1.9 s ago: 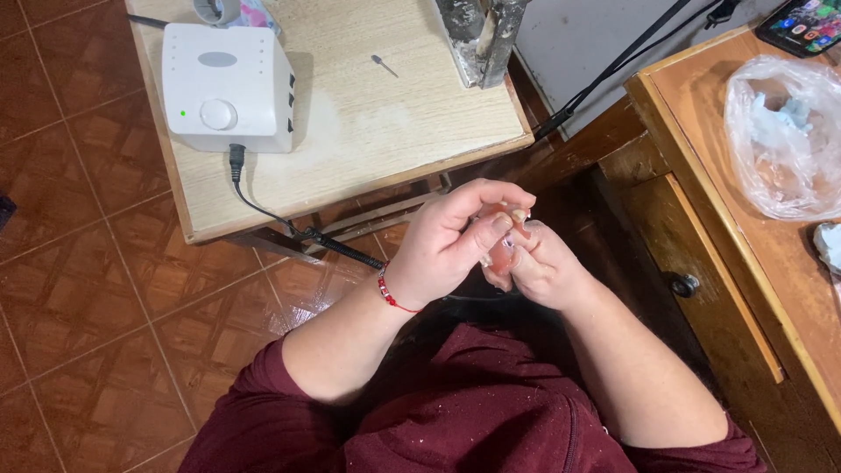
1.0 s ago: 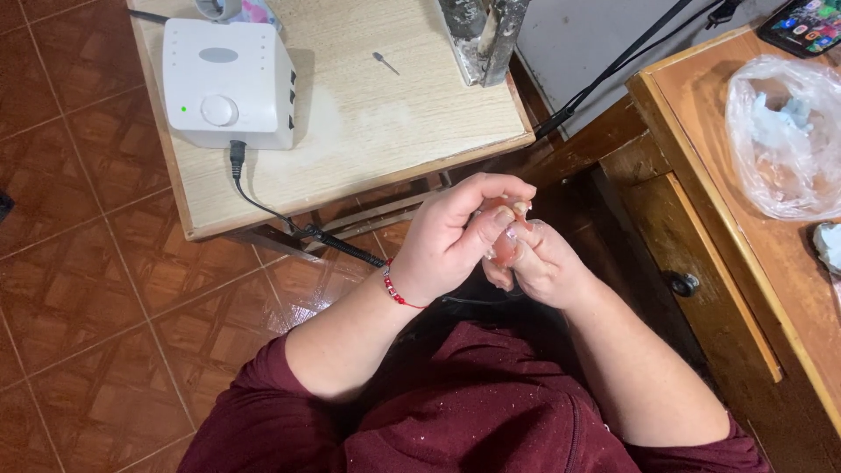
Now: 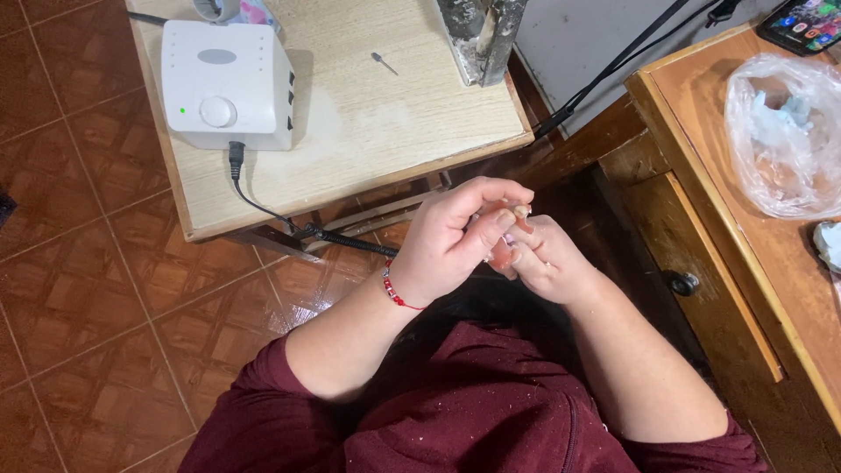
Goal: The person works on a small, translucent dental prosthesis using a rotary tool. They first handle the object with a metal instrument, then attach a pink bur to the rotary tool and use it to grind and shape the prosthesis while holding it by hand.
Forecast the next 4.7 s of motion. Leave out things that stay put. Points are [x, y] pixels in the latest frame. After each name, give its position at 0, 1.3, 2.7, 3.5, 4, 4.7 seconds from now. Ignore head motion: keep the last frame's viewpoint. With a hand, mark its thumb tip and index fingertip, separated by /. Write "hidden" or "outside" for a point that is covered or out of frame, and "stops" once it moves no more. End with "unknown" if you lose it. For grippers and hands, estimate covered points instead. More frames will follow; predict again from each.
left hand: [509, 215]/[523, 197] [498, 206]/[512, 184] [504, 213]/[516, 194] [508, 217]/[521, 196] [506, 213]/[518, 192] [498, 209]/[510, 186]
right hand: [508, 247]/[505, 264] [500, 253]/[501, 265] [492, 254]/[498, 265] [490, 250]/[502, 260] [496, 254]/[501, 268] [494, 264]/[501, 259]

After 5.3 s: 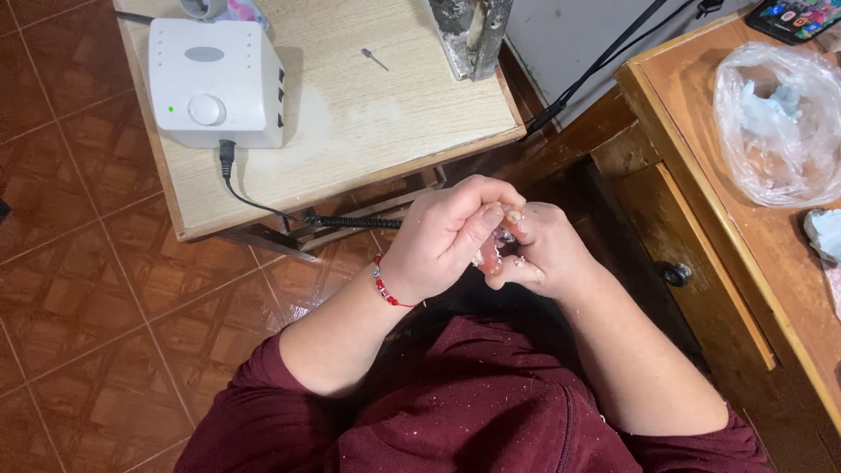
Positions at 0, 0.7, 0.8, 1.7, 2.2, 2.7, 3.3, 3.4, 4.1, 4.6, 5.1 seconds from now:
pink translucent dental prosthesis: [491, 246] [487, 244] [482, 245] [483, 251] [481, 248] [483, 247] [481, 229] [488, 232] [482, 233] [482, 233] [485, 240]
left hand: [500, 208]/[513, 207] [475, 215]/[496, 197] [470, 217]/[490, 200] [478, 222]/[496, 205] [481, 216]/[493, 200] [485, 212]/[492, 202] [484, 205]/[488, 192] [484, 210]/[479, 172] [477, 200]/[491, 173] [476, 199]/[490, 173] [484, 211]/[501, 190]
right hand: [486, 283]/[482, 244] [503, 256]/[491, 261] [498, 256]/[485, 265] [503, 250]/[488, 273] [505, 247]/[487, 273] [499, 247]/[492, 272] [490, 252]/[494, 254] [497, 252]/[487, 250] [484, 249]/[473, 247] [484, 250]/[487, 251] [487, 259]/[472, 260]

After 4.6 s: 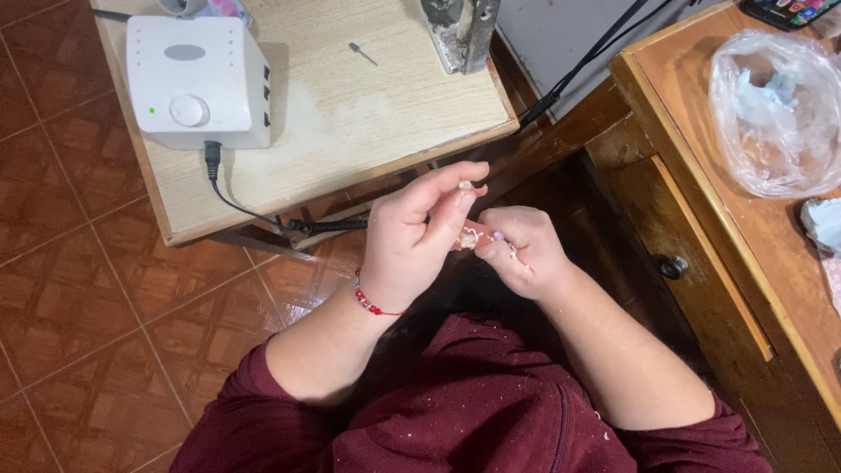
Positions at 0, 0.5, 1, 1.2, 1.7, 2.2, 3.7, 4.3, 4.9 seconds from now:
pink translucent dental prosthesis: [472, 230] [475, 237] [474, 235] [474, 235] [476, 239] [477, 245] [488, 226] [487, 236] [489, 235]
rotary handpiece with pink bur: [509, 246] [503, 249] [507, 250] [509, 253] [510, 251] [506, 252] [535, 230] [517, 237] [520, 241]
left hand: [465, 195]/[478, 168] [472, 207]/[489, 185] [473, 200]/[490, 177] [474, 200]/[489, 176] [473, 203]/[491, 181] [480, 214]/[498, 193] [483, 254]/[496, 202] [478, 267]/[489, 226] [481, 263]/[488, 227]
right hand: [475, 247]/[480, 248] [479, 256]/[464, 256] [474, 249]/[462, 243] [475, 252]/[466, 243] [477, 255]/[474, 253] [475, 252]/[477, 263] [504, 220]/[500, 233] [483, 245]/[495, 245] [484, 245]/[490, 246]

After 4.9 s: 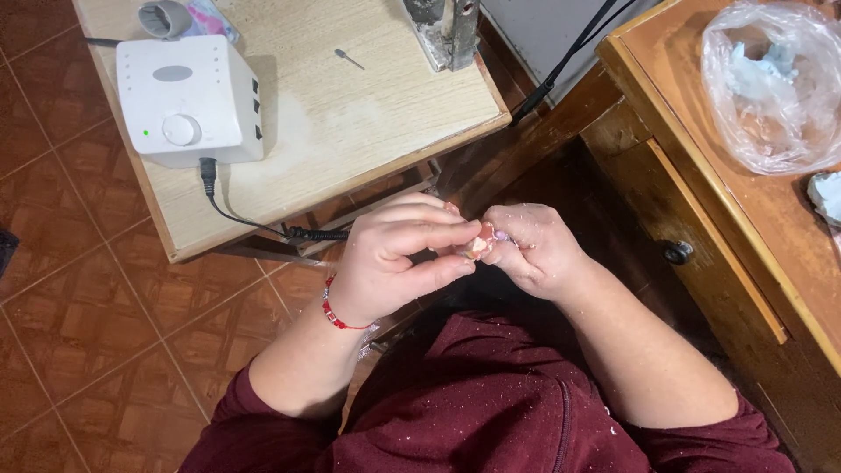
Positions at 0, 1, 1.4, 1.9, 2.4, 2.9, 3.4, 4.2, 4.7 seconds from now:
pink translucent dental prosthesis: [476, 239] [469, 244] [464, 251] [465, 249] [473, 234] [463, 242] [458, 245] [450, 242] [447, 232]
rotary handpiece with pink bur: [513, 242] [506, 241] [501, 248] [496, 247] [513, 224] [512, 229] [512, 236] [506, 237] [497, 234]
left hand: [470, 267]/[474, 231] [460, 269]/[464, 238] [457, 281]/[463, 250] [457, 283]/[462, 254] [461, 273]/[473, 198] [463, 280]/[477, 208] [462, 284]/[476, 218] [470, 283]/[467, 206] [468, 269]/[464, 198]
right hand: [475, 248]/[484, 248] [473, 254]/[490, 248] [467, 266]/[474, 261] [465, 263]/[475, 268] [486, 228]/[493, 242] [481, 238]/[491, 241] [476, 247]/[492, 242] stops

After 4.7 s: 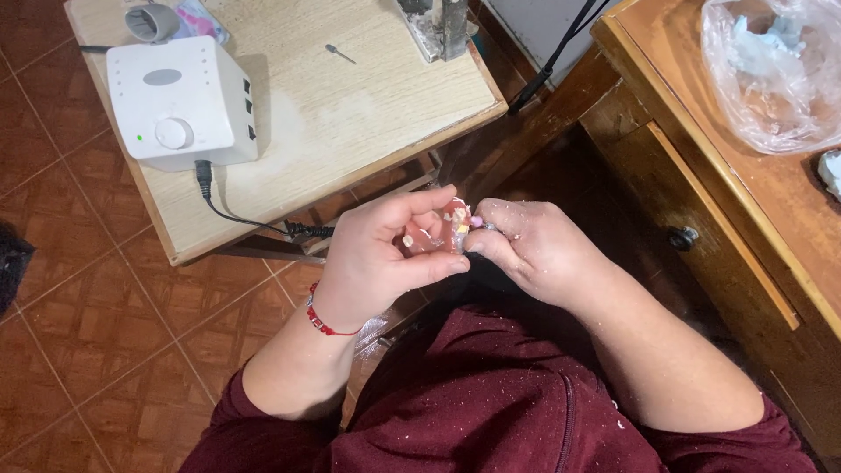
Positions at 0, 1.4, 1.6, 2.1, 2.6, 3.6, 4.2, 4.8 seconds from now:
right hand: [465, 241]/[489, 239] [466, 241]/[483, 239] [464, 240]/[484, 239] [463, 241]/[471, 238] [463, 240]/[473, 237] [463, 241]/[485, 240] stops

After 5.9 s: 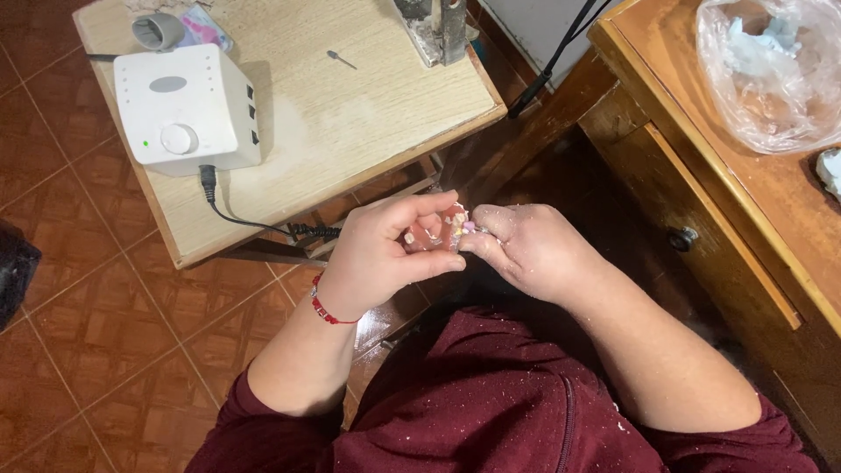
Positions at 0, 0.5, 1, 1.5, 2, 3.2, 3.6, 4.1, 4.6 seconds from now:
rotary handpiece with pink bur: [485, 233] [482, 230] [490, 231] [486, 233] [485, 233] [502, 233] [518, 200] [512, 206] [501, 210]
left hand: [458, 265]/[454, 201] [458, 264]/[451, 200] [457, 263]/[447, 196] [461, 267]/[453, 198] [460, 265]/[457, 197] [465, 248]/[448, 193] [455, 265]/[450, 202] [420, 269]/[446, 209] [442, 282]/[448, 211]
right hand: [464, 242]/[485, 240] [460, 243]/[489, 238] [463, 243]/[484, 236] [464, 244]/[485, 239] [465, 243]/[486, 240] [468, 231]/[475, 218] [495, 202]/[501, 204] [484, 212]/[488, 201] [490, 220]/[483, 235]

